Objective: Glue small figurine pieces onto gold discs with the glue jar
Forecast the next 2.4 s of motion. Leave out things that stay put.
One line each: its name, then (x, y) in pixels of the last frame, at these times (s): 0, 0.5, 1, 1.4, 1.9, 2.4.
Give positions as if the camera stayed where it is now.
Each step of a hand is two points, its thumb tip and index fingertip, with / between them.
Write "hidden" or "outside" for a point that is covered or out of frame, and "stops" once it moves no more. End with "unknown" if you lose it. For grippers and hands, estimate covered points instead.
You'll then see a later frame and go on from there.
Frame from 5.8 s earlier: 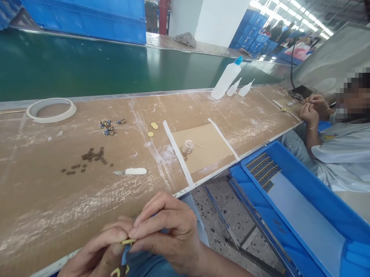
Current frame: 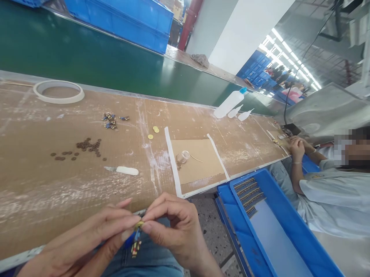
small figurine on gold disc: (138, 235) (138, 228) (129, 216) (121, 215) (123, 218) (133, 213)
right hand: (135, 233)/(138, 224) (135, 224)/(139, 221) (136, 209)/(135, 215) (133, 215)/(130, 208) (127, 223)/(129, 207) (137, 218)/(143, 205)

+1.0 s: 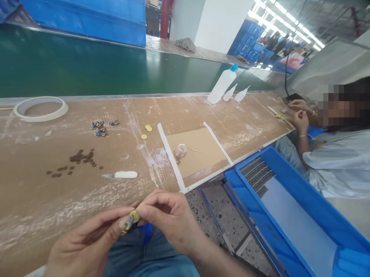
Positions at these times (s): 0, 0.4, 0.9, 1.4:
small figurine on gold disc: (131, 221) (121, 222) (123, 225) (133, 217)
right hand: (133, 215)/(135, 220) (130, 222)/(128, 214) (125, 230)/(126, 213) (134, 223)/(141, 208)

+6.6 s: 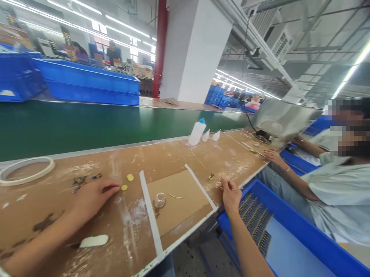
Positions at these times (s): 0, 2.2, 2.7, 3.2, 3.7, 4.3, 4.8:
gold disc: (124, 187) hidden hidden hidden outside outside outside
small blue and brown figurine: (97, 176) (88, 200) (76, 214) (25, 256) outside outside outside
right hand: (223, 175)/(221, 182) (93, 199)/(91, 200) (77, 216)/(81, 212) (32, 254)/(56, 238) outside outside/(59, 276) outside/(77, 271)

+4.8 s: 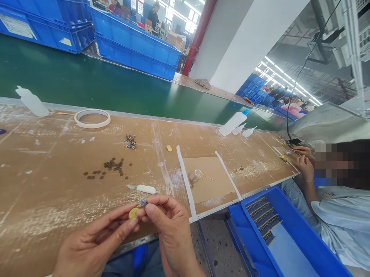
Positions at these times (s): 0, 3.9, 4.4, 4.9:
gold disc: (134, 213) hidden hidden (150, 208)
small blue and brown figurine: (143, 204) (201, 171) (200, 171) (192, 187)
right hand: (147, 204)/(147, 202) (202, 169)/(205, 170) (201, 171)/(204, 171) (193, 187)/(195, 182)

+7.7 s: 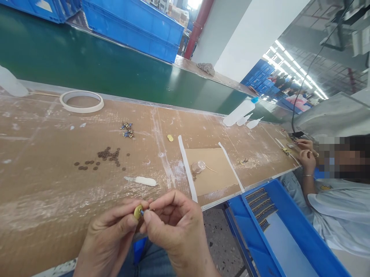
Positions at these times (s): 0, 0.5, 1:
right hand: (138, 215)/(149, 211) (143, 213)/(142, 214) (147, 219)/(141, 218)

